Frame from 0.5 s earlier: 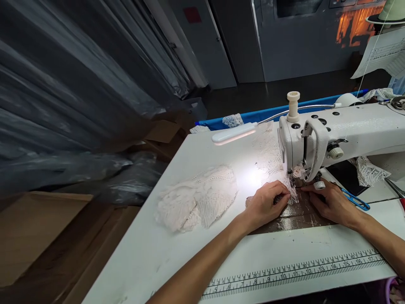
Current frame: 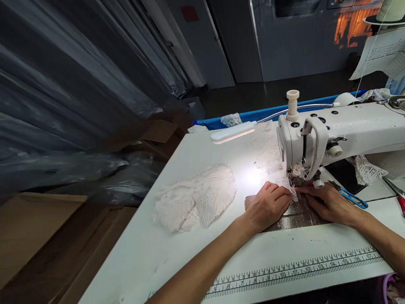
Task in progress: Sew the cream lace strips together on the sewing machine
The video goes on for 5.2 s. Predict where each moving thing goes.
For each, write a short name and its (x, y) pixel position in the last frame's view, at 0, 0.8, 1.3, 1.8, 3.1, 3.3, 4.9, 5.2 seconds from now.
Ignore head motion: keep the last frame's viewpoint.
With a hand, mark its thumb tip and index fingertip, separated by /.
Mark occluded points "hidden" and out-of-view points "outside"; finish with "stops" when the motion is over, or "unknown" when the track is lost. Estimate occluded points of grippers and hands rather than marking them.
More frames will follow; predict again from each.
cream lace strip: (282, 177) (278, 176) (277, 175) (275, 171) (275, 169) (274, 164) (272, 155) (272, 155)
left hand: (291, 197)/(292, 200) (289, 203)/(291, 192) (290, 203)/(289, 190) (291, 201)/(287, 188) (279, 151)/(279, 153) (282, 159)/(279, 147) (207, 185)/(203, 203) (251, 203)/(254, 212)
right hand: (307, 196)/(295, 193) (302, 197)/(290, 192) (302, 196)/(290, 191) (308, 179)/(312, 191) (307, 191)/(301, 190) (310, 186)/(311, 197) unknown

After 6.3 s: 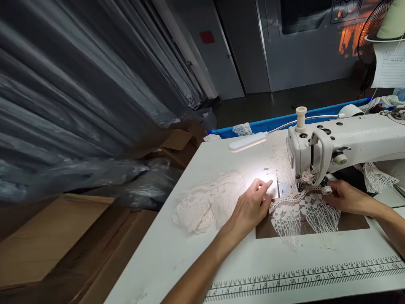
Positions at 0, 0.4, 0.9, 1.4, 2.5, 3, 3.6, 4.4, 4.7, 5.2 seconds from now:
cream scalloped lace strip: (304, 213) (309, 213) (291, 221) (289, 220) (287, 221) (287, 220) (291, 225) (294, 215) stops
left hand: (272, 193)/(276, 185) (301, 233)/(301, 214) (291, 216)/(281, 194) (281, 216)/(280, 194) (284, 212)/(279, 195) (282, 212)/(280, 198) (289, 207)/(291, 202) (297, 203)/(297, 195) stops
right hand: (322, 196)/(333, 200) (316, 198)/(326, 203) (301, 199)/(295, 195) (305, 206)/(294, 196) (311, 220)/(297, 215) (311, 223)/(295, 222) (313, 223)/(296, 222) (312, 212)/(298, 208) stops

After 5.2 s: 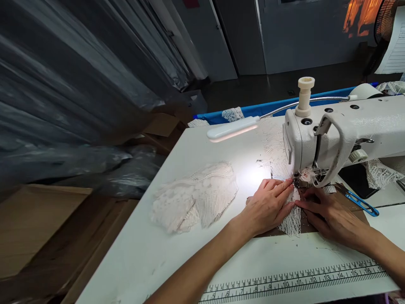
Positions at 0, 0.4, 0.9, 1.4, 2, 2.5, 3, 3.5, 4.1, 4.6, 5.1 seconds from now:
cream scalloped lace strip: (290, 213) (290, 213) (291, 214) (292, 212) (292, 209) (293, 202) (284, 193) (289, 192) (288, 189) (288, 186) (288, 186)
left hand: (294, 203)/(295, 191) (294, 203)/(294, 189) (296, 203)/(295, 189) (295, 202)/(295, 190) (295, 202)/(296, 194) (293, 195)/(294, 189) (281, 172)/(280, 168) (293, 207)/(291, 212) (291, 201)/(295, 202) (293, 208)/(296, 210) (296, 211)/(295, 213)
right hand: (307, 210)/(292, 203) (307, 210)/(291, 203) (307, 210)/(292, 204) (308, 210)/(295, 205) (309, 206)/(293, 198) (307, 201)/(292, 193) (315, 198)/(303, 190) (305, 219)/(299, 204) (306, 203)/(297, 200) (312, 217)/(293, 218) (314, 199)/(303, 203)

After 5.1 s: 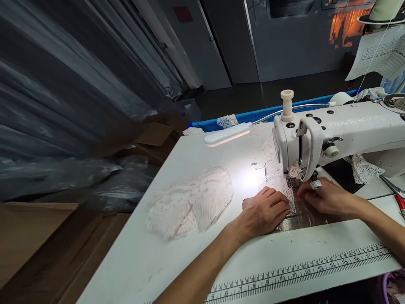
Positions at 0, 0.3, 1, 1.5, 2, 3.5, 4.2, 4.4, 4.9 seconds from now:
cream scalloped lace strip: (280, 186) (280, 185) (281, 189) (280, 185) (277, 183) (278, 184) (278, 182) (278, 181) (276, 178)
left hand: (289, 208)/(288, 210) (286, 206)/(288, 211) (289, 216)/(291, 216) (289, 219)/(289, 215) (287, 213)/(290, 206) (287, 205)/(290, 205) (288, 215)/(290, 206) (287, 215)/(290, 203) (287, 215)/(289, 196)
right hand: (306, 197)/(296, 201) (303, 196)/(290, 192) (304, 200)/(290, 198) (304, 201)/(289, 201) (300, 196)/(291, 191) (305, 207)/(290, 208) (304, 200)/(289, 199) (304, 199)/(289, 196) (300, 199)/(289, 196)

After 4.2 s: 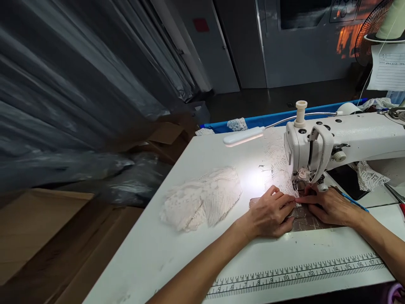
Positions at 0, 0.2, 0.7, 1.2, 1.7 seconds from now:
cream scalloped lace strip: (285, 184) (284, 183) (282, 180) (282, 177) (280, 175)
left hand: (293, 215)/(296, 207) (292, 215)/(296, 205) (292, 216)/(295, 198) (292, 214)/(293, 194) (295, 213)/(290, 193)
right hand: (309, 203)/(294, 200) (309, 201)/(294, 198) (305, 201)/(294, 198) (304, 200)/(294, 195) (311, 188)/(309, 195)

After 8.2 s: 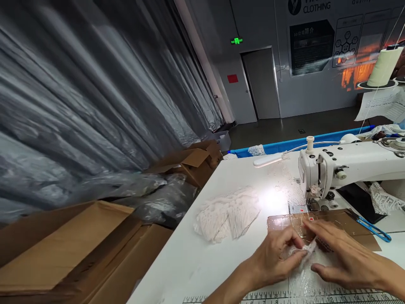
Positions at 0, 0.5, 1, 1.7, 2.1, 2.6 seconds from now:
cream floral lace piece: (306, 252) (301, 236) (291, 232) (289, 230) (289, 230) (286, 232)
left hand: (300, 252)/(299, 251) (295, 185)/(296, 185) (285, 205)/(288, 197) (291, 197)/(288, 194) (287, 194)/(286, 189) (282, 178)/(284, 178)
right hand: (322, 267)/(306, 229) (330, 219)/(321, 217) (300, 214)/(298, 205) (299, 206)/(299, 214) (299, 204)/(300, 213) (296, 208)/(293, 204)

